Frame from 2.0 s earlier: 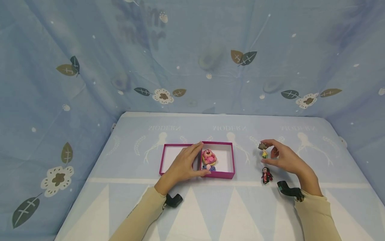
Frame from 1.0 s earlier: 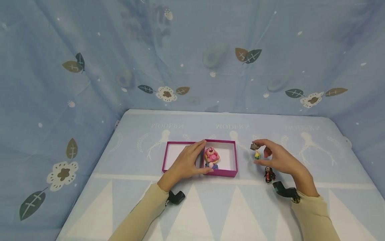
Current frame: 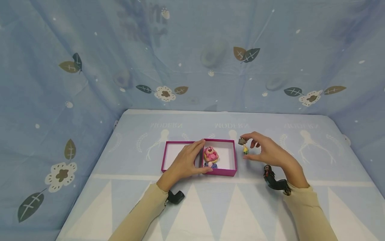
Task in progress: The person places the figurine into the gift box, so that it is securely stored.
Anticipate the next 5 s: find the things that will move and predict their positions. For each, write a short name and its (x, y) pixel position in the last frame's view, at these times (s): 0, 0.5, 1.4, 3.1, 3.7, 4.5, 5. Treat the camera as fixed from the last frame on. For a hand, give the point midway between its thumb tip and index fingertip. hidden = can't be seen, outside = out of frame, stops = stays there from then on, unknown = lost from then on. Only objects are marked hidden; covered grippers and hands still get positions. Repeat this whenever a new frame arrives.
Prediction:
yellow figurine with gray head: (244, 146) (235, 146) (227, 148) hidden (219, 152) (221, 154) (220, 155)
right hand: (241, 148) (232, 148) (224, 150) unknown

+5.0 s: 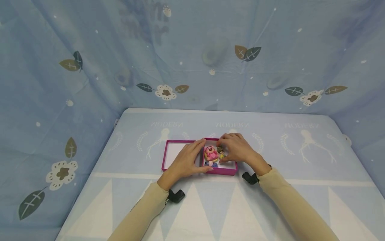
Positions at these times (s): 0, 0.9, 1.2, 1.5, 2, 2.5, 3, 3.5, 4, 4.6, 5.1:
red and black figurine: hidden hidden hidden hidden (269, 174) (269, 174) (269, 172) (269, 172) (268, 168) (263, 165) (255, 160)
right hand: (216, 155) (216, 155) (216, 155) (221, 154) (238, 156) (261, 161) (265, 172) (265, 174) (263, 170) (260, 166) (253, 162)

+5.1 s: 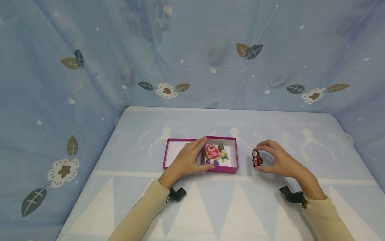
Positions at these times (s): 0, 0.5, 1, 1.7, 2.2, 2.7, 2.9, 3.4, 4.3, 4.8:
red and black figurine: (257, 159) (245, 152) (238, 149) (228, 150) (226, 155) (227, 156) (228, 157) (227, 158) stops
right hand: (254, 161) (242, 154) (234, 151) (224, 152) (223, 156) (224, 158) stops

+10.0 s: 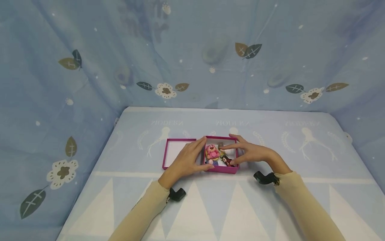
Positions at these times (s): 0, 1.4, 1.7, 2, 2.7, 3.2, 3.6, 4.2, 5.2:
magenta gift box lid: (180, 154) (180, 154) (180, 154) (180, 154) (179, 151) (179, 147) (180, 146) (182, 145) (208, 136)
left hand: (207, 152) (165, 153) (165, 155) (166, 156) (166, 154) (167, 151) (167, 149) (169, 148) (196, 136)
right hand: (225, 157) (188, 159) (187, 160) (188, 160) (189, 157) (191, 154) (193, 153) (195, 151) (221, 141)

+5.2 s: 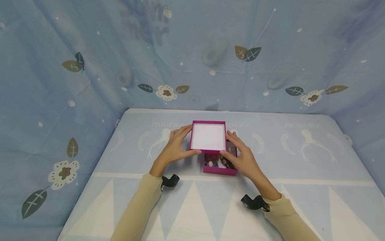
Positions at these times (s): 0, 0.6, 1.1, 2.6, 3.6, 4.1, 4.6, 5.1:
magenta gift box lid: (208, 137) (214, 136) (217, 130) (222, 131) (222, 136) (222, 141) (221, 143) (220, 151)
left hand: (196, 138) (202, 139) (202, 135) (204, 135) (208, 144) (209, 148) (208, 151) (208, 159)
right hand: (221, 143) (228, 141) (231, 139) (238, 137) (234, 146) (234, 150) (232, 154) (232, 163)

